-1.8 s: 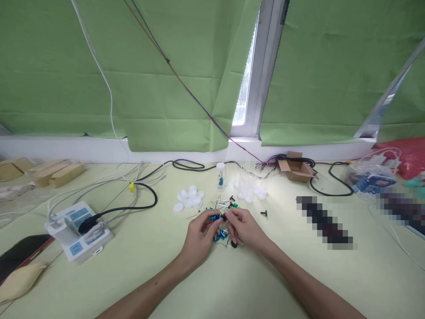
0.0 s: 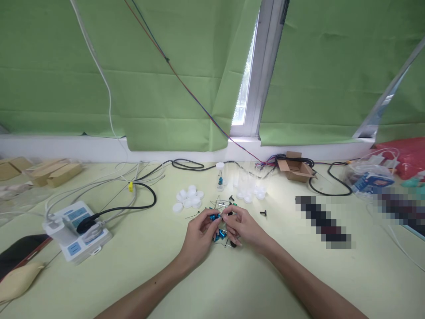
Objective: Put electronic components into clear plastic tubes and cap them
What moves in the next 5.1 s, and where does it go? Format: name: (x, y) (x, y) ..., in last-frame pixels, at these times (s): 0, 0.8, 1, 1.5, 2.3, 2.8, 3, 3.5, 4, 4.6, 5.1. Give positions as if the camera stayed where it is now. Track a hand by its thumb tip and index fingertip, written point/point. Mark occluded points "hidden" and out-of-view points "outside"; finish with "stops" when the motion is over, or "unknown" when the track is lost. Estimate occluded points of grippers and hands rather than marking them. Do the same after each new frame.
right hand: (222, 214)/(224, 218) (222, 216)/(224, 220) (222, 214)/(225, 222) (222, 211)/(225, 223) (223, 209)/(228, 224) (223, 211)/(230, 227) (224, 208)/(231, 228) (224, 208)/(232, 228) (224, 209)/(229, 228) (222, 212)/(224, 221) (222, 213)/(224, 220)

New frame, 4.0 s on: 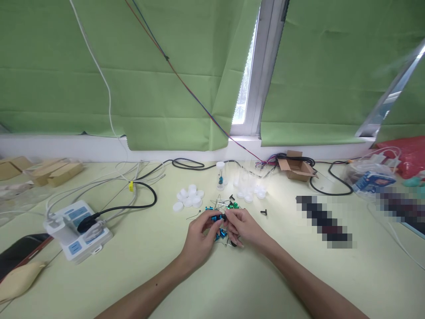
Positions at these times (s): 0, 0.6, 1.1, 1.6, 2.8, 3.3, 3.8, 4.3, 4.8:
right hand: (224, 208)/(229, 227) (223, 212)/(224, 220) (222, 213)/(224, 220) (223, 211)/(224, 220) (223, 213)/(224, 220) (223, 211)/(229, 226) (222, 213)/(224, 219) (223, 212)/(225, 220) (223, 210)/(226, 223)

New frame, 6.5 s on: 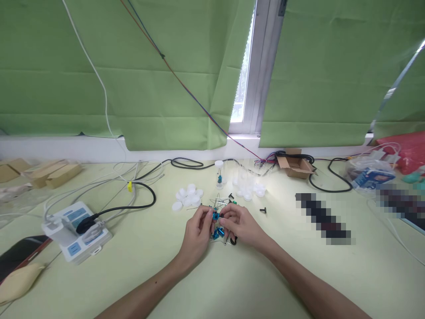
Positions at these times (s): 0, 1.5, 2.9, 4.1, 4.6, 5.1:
right hand: (217, 220)/(220, 218) (218, 217)/(220, 216) (218, 215)/(221, 222) (218, 218)/(220, 219) (217, 223)/(219, 216) (219, 216)/(223, 227)

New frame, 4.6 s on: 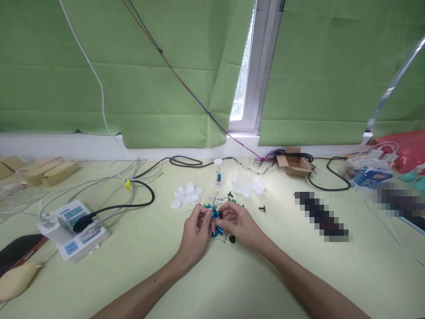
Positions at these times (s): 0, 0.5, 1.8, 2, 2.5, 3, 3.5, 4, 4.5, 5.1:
right hand: (216, 222)/(218, 215) (218, 214)/(222, 226) (218, 218)/(219, 217) (218, 215)/(220, 222) (218, 219)/(219, 216) stops

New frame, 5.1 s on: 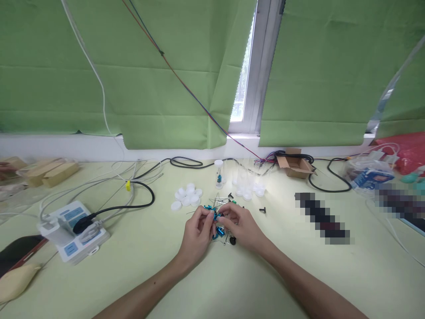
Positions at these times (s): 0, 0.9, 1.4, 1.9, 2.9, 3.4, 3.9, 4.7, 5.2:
right hand: (219, 218)/(218, 215) (219, 218)/(217, 215) (219, 222)/(217, 214) (220, 215)/(218, 218) (218, 218)/(217, 217) (219, 219)/(218, 215) (217, 224)/(216, 216) (220, 213)/(224, 228) (221, 214)/(222, 227)

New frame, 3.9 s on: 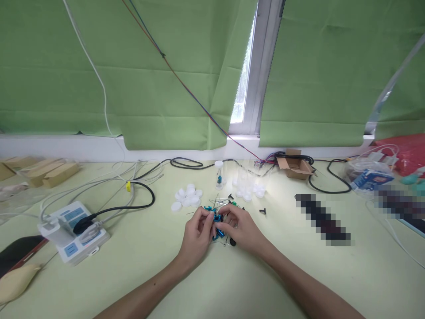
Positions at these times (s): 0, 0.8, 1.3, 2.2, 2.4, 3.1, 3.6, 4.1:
right hand: (218, 224)/(217, 217) (220, 214)/(224, 228) (221, 215)/(222, 228) (218, 223)/(219, 218) (219, 220)/(220, 221) (220, 219)/(220, 224) (219, 222)/(219, 220) (220, 221)/(221, 224)

